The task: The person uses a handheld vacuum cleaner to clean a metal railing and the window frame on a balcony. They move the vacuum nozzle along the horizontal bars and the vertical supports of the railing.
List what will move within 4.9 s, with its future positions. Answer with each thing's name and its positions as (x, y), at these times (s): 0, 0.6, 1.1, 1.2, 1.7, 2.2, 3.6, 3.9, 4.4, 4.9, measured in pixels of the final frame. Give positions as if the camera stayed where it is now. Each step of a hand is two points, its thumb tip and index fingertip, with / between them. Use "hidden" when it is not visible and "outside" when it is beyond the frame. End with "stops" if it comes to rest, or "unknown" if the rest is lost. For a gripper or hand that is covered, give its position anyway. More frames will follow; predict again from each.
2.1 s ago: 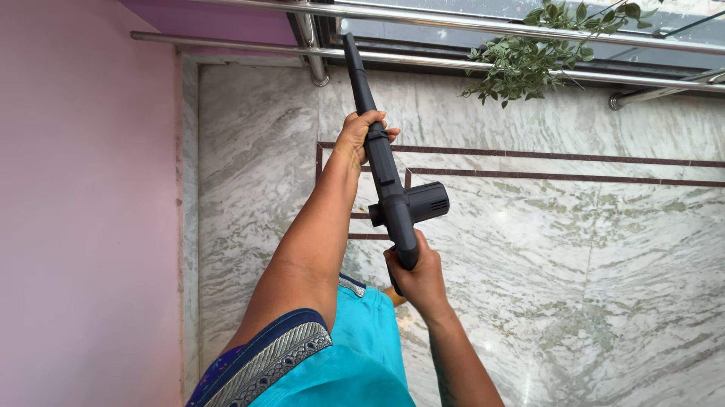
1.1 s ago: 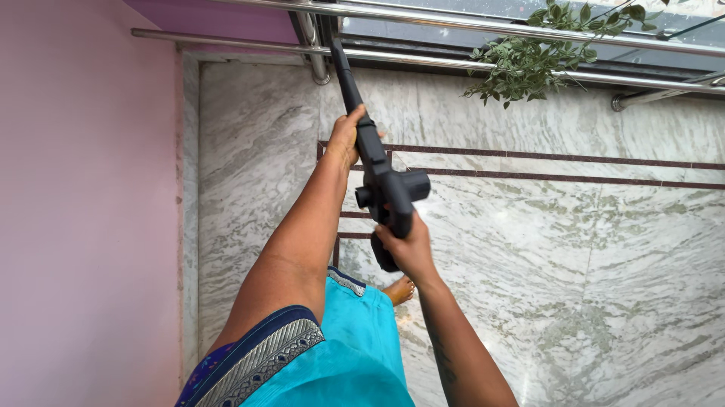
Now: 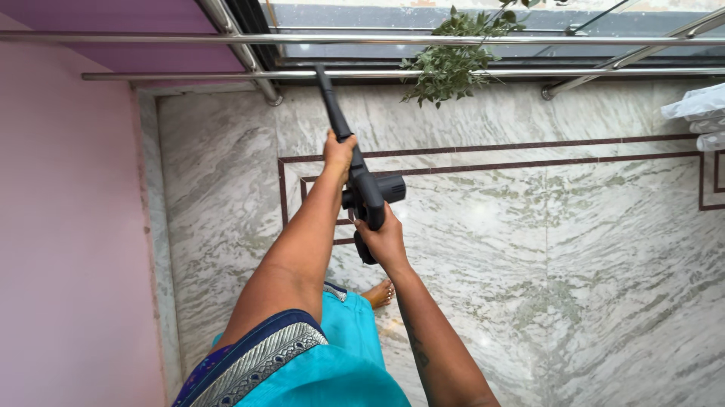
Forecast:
black handheld vacuum cleaner: (361, 182) (397, 189) (414, 186) (427, 188) (434, 187) (431, 188) (439, 193) (459, 202) (468, 198) (488, 192)
left hand: (357, 137)/(348, 132) (393, 146)/(376, 135) (409, 144)/(397, 136) (422, 144)/(411, 138) (430, 148)/(419, 140) (427, 150)/(415, 141) (436, 158)/(427, 151) (463, 165)/(447, 146) (465, 164)/(450, 150) (480, 161)/(467, 152)
right hand: (356, 222)/(367, 203) (394, 231)/(406, 216) (416, 227)/(427, 212) (424, 229)/(435, 217) (436, 234)/(449, 215) (433, 234)/(446, 215) (443, 234)/(453, 220) (459, 244)/(469, 230) (474, 240)/(484, 227) (499, 235)/(509, 221)

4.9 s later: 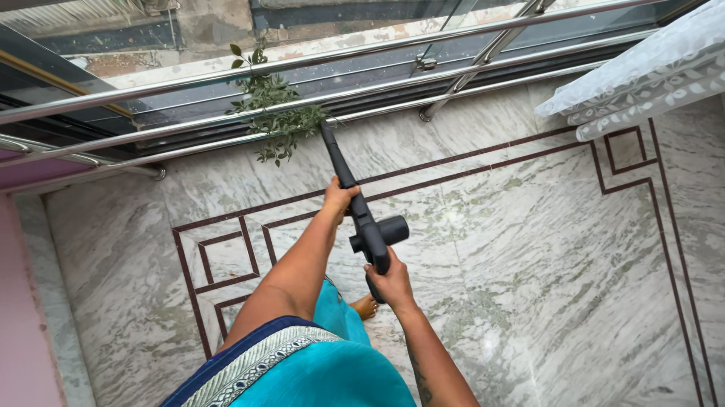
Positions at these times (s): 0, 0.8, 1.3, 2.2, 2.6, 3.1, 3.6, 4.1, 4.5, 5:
black handheld vacuum cleaner: (364, 220) (391, 218) (391, 206) (407, 211) (421, 205) (425, 209) (429, 206) (433, 206) (432, 210) (439, 210)
left hand: (359, 189)/(349, 181) (388, 185)/(376, 172) (385, 174)/(376, 167) (401, 180)/(389, 168) (418, 175)/(403, 160) (397, 161)/(397, 169) (418, 149)/(411, 157) (433, 173)/(413, 156) (432, 176)/(405, 158) (435, 171)/(410, 154)
right hand: (367, 266)/(376, 249) (393, 263)/(403, 247) (393, 248)/(402, 233) (412, 255)/(422, 239) (421, 246)/(430, 234) (449, 255)/(453, 243) (438, 252)/(451, 234) (435, 246)/(443, 235) (438, 253)/(449, 241) (448, 250)/(458, 236)

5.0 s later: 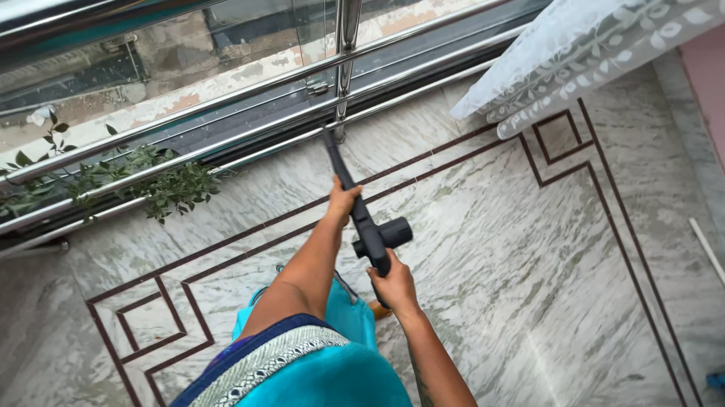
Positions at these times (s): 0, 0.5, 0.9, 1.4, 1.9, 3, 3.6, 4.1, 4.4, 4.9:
black handheld vacuum cleaner: (366, 226) (376, 220) (371, 217) (373, 212) (366, 214) (393, 205) (402, 206) (420, 212) (398, 215) (415, 211)
left hand: (362, 186)/(337, 172) (366, 181)/(338, 169) (363, 182)/(336, 172) (364, 177)/(346, 168) (358, 180)/(344, 174) (390, 172)/(379, 165) (400, 173)/(377, 162) (411, 176)/(384, 164) (388, 181)/(365, 171) (408, 176)/(381, 161)
right hand: (369, 270)/(379, 253) (383, 265)/(392, 248) (383, 260)/(392, 244) (384, 255)/(391, 238) (380, 258)/(388, 237) (401, 252)/(411, 232) (408, 248)/(419, 230) (432, 251)/(439, 237) (414, 259)/(422, 241) (428, 250)/(437, 235)

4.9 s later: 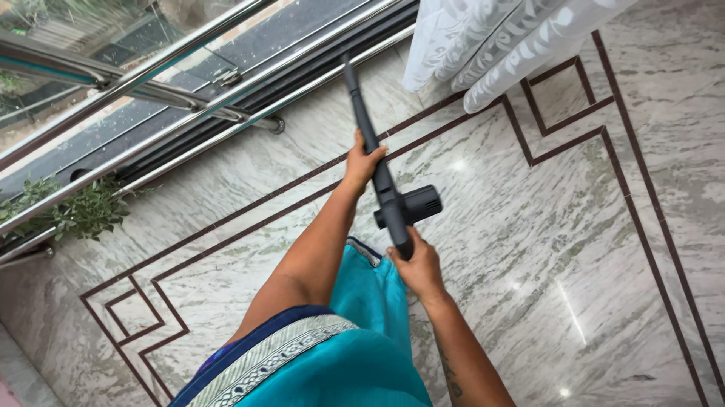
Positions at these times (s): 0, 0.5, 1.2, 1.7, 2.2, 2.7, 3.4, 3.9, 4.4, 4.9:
black handheld vacuum cleaner: (386, 193) (419, 183) (410, 179) (438, 176) (452, 162) (489, 113) (541, 58) (550, 8) (555, 15) (596, 25)
left hand: (384, 147)/(356, 128) (422, 139)/(394, 118) (408, 136)/(386, 116) (441, 129)/(414, 107) (448, 97)/(424, 77) (472, 18)/(449, 3) outside outside outside outside
right hand: (389, 247)/(403, 228) (413, 239)/(427, 223) (413, 231)/(429, 211) (434, 230)/(448, 221) (454, 236)/(469, 223) (501, 215)/(516, 187) (545, 218)/(576, 177) (555, 163)/(591, 121) (563, 197)/(603, 153) (631, 226)/(667, 174)

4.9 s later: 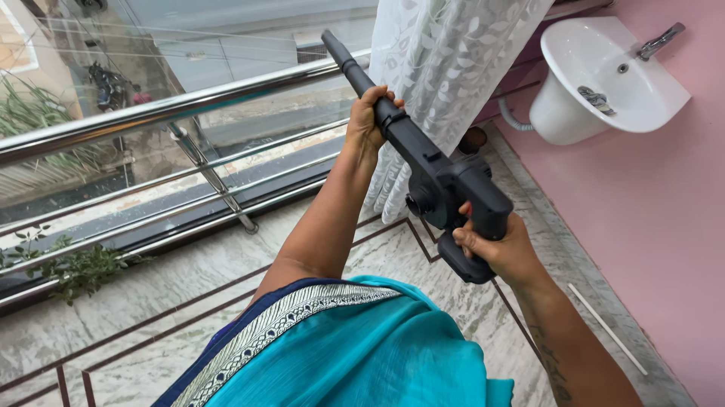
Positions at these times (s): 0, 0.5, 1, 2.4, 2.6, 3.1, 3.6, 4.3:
black handheld vacuum cleaner: (427, 165) (424, 165) (415, 172) (381, 177) (407, 181) (402, 174) (388, 191) (354, 199)
left hand: (384, 83)/(386, 90) (391, 91)/(391, 96) (398, 117)/(382, 110) (356, 118)/(335, 106) (377, 118)/(336, 103) (370, 112)/(337, 99) (357, 120)/(322, 107) (337, 135)/(306, 115)
right hand: (455, 231)/(461, 210) (448, 214)/(454, 198) (426, 226)/(435, 208) (395, 236)/(404, 216) (431, 232)/(437, 215) (425, 229)/(433, 206) (404, 250)/(414, 222) (365, 268)/(377, 249)

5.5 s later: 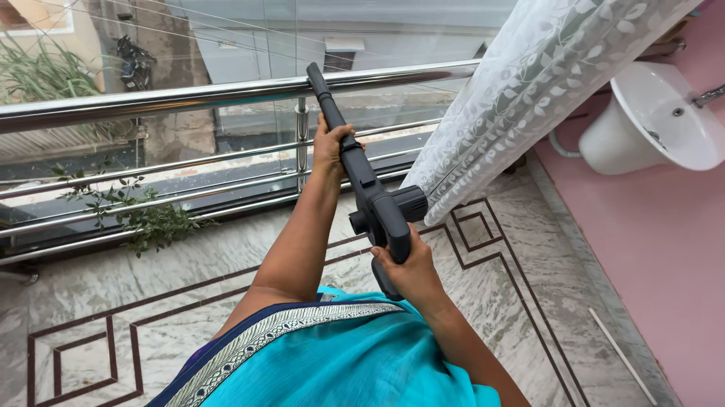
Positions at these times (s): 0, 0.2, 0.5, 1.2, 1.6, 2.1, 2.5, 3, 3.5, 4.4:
black handheld vacuum cleaner: (367, 189) (392, 190) (371, 187) (349, 195) (377, 194) (387, 209) (345, 198) (350, 206) (347, 221) (289, 215)
left hand: (353, 126)/(335, 109) (372, 128)/(342, 113) (344, 125)/(317, 110) (331, 132)/(298, 115) (354, 130)/(326, 113) (363, 142)/(329, 123) (318, 135)/(283, 119) (331, 138)/(317, 116) (332, 147)/(304, 112) (280, 142)/(253, 107)
right hand: (373, 249)/(389, 241) (404, 247)/(417, 232) (386, 244)/(397, 225) (364, 254)/(376, 234) (388, 253)/(399, 234) (400, 271)/(411, 252) (358, 259)/(369, 237) (344, 269)/(359, 252) (337, 290)/(350, 269) (277, 292)/(294, 273)

